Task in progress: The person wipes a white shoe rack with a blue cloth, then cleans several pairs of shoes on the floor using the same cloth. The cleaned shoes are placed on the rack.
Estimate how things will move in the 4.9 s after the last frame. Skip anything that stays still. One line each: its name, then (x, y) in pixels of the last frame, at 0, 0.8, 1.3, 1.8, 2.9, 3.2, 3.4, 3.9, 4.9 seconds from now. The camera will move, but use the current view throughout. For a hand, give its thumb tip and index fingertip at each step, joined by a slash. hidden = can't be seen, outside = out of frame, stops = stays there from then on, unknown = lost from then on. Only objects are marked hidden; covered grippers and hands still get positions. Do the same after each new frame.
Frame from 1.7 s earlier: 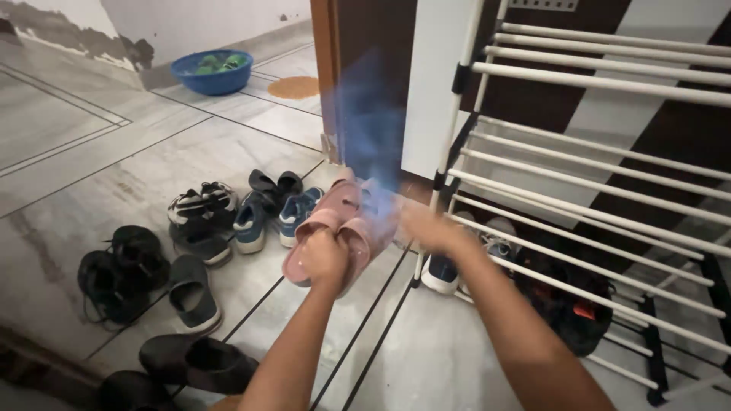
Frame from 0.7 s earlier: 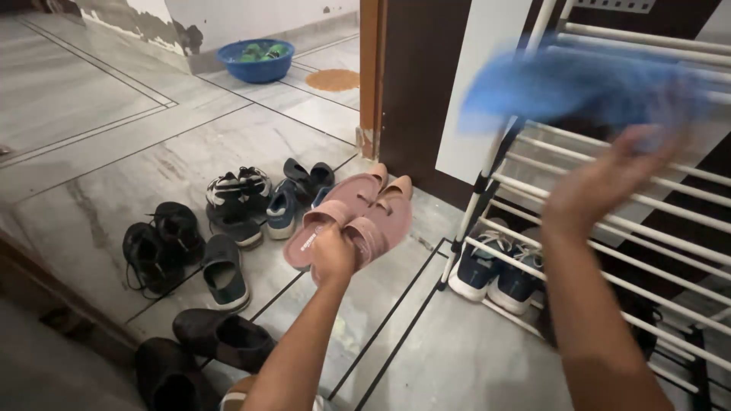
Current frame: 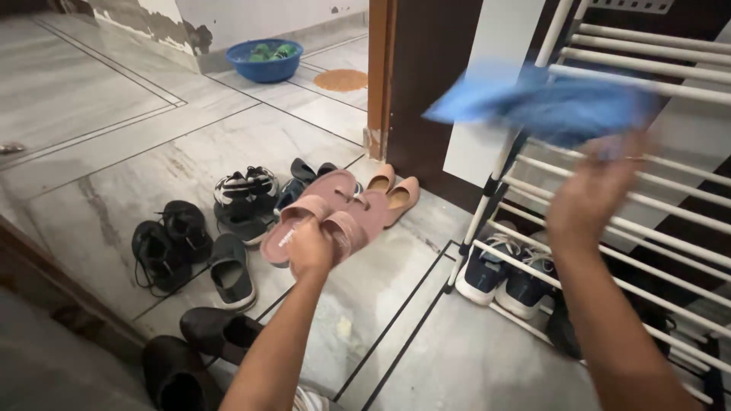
blue cloth: (548, 105) (398, 249) (436, 322) stops
pair of pink sandals: (327, 217) (345, 217) (370, 235) (437, 278) (541, 238) (525, 232) (520, 233) (524, 227) (534, 218)
left hand: (321, 226)/(318, 224) (350, 228)/(342, 228) (374, 238)/(360, 243) (451, 279)/(433, 285) (552, 239)/(541, 243) (536, 228)/(527, 229) (531, 225)/(526, 221) (535, 220)/(526, 215) (517, 252)/(512, 233)
right hand: (590, 163)/(616, 142) (442, 237)/(440, 247) (423, 272)/(429, 244) (482, 300)/(496, 273) (574, 266)/(595, 237) (556, 255)/(565, 234) (550, 249)/(561, 228) (549, 243)/(563, 224) (530, 263)/(538, 238)

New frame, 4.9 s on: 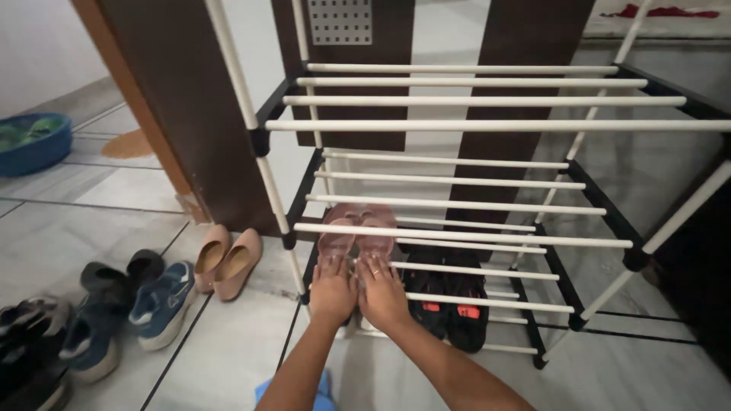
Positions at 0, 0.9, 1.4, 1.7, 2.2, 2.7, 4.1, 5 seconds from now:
blue cloth: (320, 395) (320, 395) (320, 395) (314, 401) outside outside outside outside
grey lace-up sneaker: outside outside outside outside outside outside outside (186, 406)
grey lace-up sneaker: (29, 382) (29, 382) (29, 382) (29, 382) (29, 382) (29, 382) outside (239, 370)
left hand: (353, 277)/(344, 259) outside/(159, 402) outside outside outside outside outside outside
right hand: (362, 288)/(360, 260) outside outside/(256, 377) outside/(297, 396) outside outside outside (256, 400)/(241, 393)

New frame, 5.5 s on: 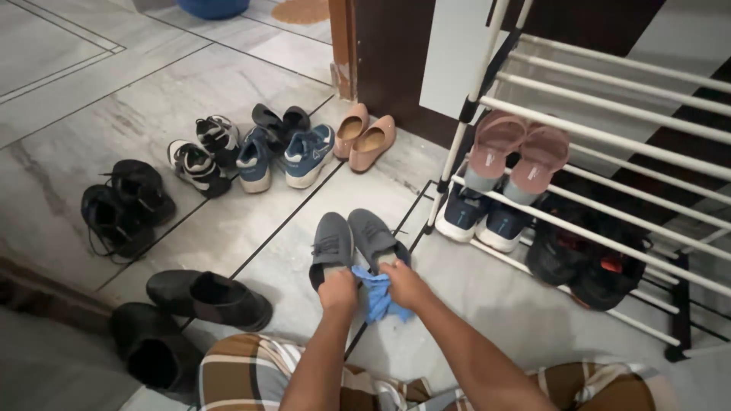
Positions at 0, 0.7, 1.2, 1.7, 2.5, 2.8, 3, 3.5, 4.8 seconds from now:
blue cloth: (379, 295) (374, 276) (447, 191) (358, 202) (567, 122) (379, 263) (582, 80) (453, 219) (544, 19)
grey lace-up sneaker: (331, 248) (330, 254) (328, 262) (337, 266) (330, 261) (331, 260) (332, 261) (331, 261) (306, 205)
grey lace-up sneaker: (376, 239) (374, 232) (374, 261) (386, 268) (381, 266) (393, 274) (384, 269) (382, 271) (354, 201)
left hand: (346, 280)/(345, 279) (352, 282)/(347, 283) (365, 285)/(348, 283) (359, 292)/(353, 284) (354, 288)/(349, 283) (357, 284)/(349, 281) (357, 288)/(351, 283) (354, 277)/(348, 281) (331, 221)/(325, 235)
right hand: (391, 282)/(379, 266) (387, 269)/(395, 266) (447, 195)/(490, 186) (392, 180)/(382, 166) (414, 202)/(411, 194) (415, 252)/(405, 245) (481, 185)/(484, 173) (490, 239)/(485, 226) (532, 103)/(541, 79)

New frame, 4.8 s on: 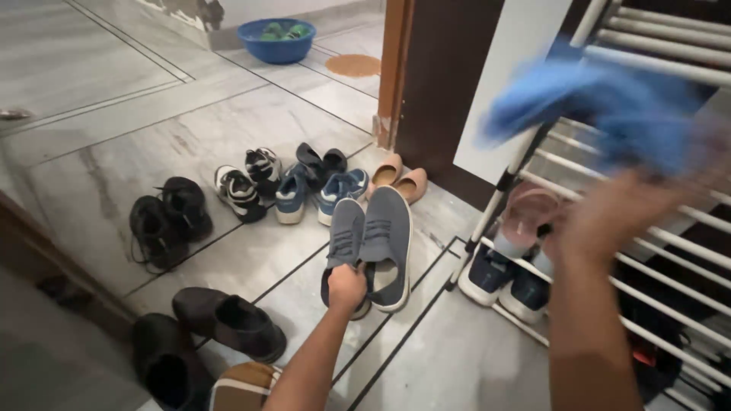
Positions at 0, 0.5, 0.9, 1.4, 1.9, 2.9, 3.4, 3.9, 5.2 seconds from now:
blue cloth: (594, 108) (499, 158) (387, 271) (328, 269) (349, 199) (399, 260) (422, 288) stops
grey lace-up sneaker: (345, 245) (339, 230) (350, 224) (359, 213) (334, 227) (399, 257) (484, 292) (618, 321) (609, 262)
grey lace-up sneaker: (386, 247) (382, 237) (407, 226) (393, 252) (341, 281) (457, 268) (558, 318) (721, 364) (675, 282)
left hand: (363, 264)/(355, 276) (359, 254)/(352, 269) (364, 255)/(359, 252) (369, 250)/(365, 229) (362, 251)/(358, 237) (433, 281)/(409, 267) (528, 328)/(502, 314) (661, 363)/(634, 348) (645, 287)/(622, 270)
right hand: (579, 180)/(589, 161) (532, 189)/(536, 166) (425, 232)/(411, 219) (405, 270)/(381, 268) (388, 245)/(381, 240) (418, 333)/(429, 300) (544, 390)/(531, 354) outside/(678, 398) (651, 320)/(645, 304)

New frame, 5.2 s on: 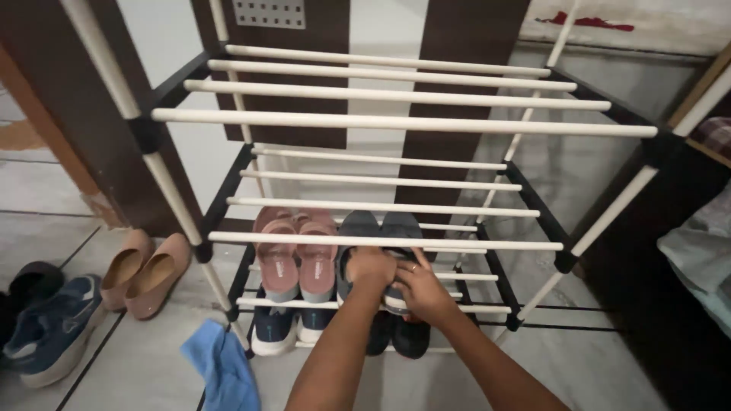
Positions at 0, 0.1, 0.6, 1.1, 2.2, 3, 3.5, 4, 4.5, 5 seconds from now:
blue cloth: (220, 363) (220, 363) (220, 363) (224, 346) (87, 333) (111, 372) (102, 381) outside outside outside
grey lace-up sneaker: (401, 242) (403, 242) (398, 259) stops
blue sneaker with white sole: (55, 331) (55, 331) (55, 331) (55, 331) (55, 331) (72, 308) (64, 318) (97, 365) (203, 395) outside
left hand: (390, 252)/(374, 244) (394, 261)/(380, 253) (292, 288)/(287, 291) (128, 378)/(134, 365) (29, 360)/(4, 331) (16, 354)/outside outside outside outside outside
right hand: (399, 284)/(390, 272) (397, 286)/(391, 271) (271, 337)/(281, 290) outside/(211, 385) (77, 346)/(71, 335) (82, 352)/(76, 326) (79, 354)/(73, 336) (113, 406)/(117, 378) outside outside

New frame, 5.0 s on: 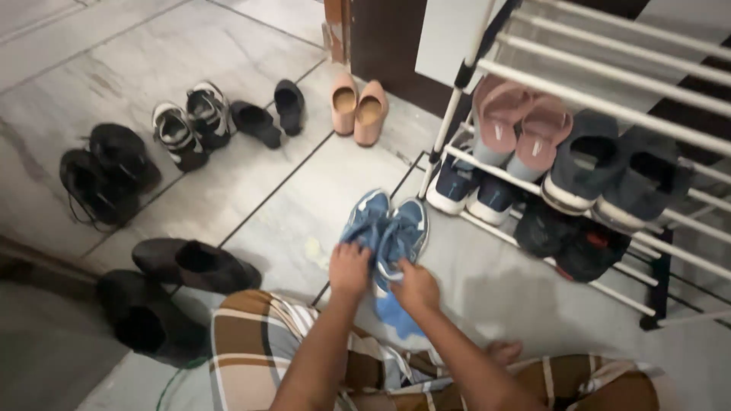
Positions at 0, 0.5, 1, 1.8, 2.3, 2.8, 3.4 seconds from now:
blue cloth: (397, 314) (416, 273) (406, 233) (430, 191) (406, 218) (403, 235) (380, 132)
blue sneaker with white sole: (401, 240) (404, 222) (395, 273) (410, 262) (407, 272) (412, 265) (399, 268)
left hand: (366, 265)/(366, 253) (383, 252)/(360, 237) (374, 260)/(372, 231) (371, 266)/(370, 229) (370, 238)/(371, 231) (368, 236)/(368, 232) (380, 249)/(373, 233)
right hand: (392, 287)/(399, 268) (420, 243)/(413, 225) (440, 250)/(408, 250) (464, 179)/(447, 156) (436, 215)/(420, 196) (441, 266)/(434, 258) (411, 223)/(402, 215)

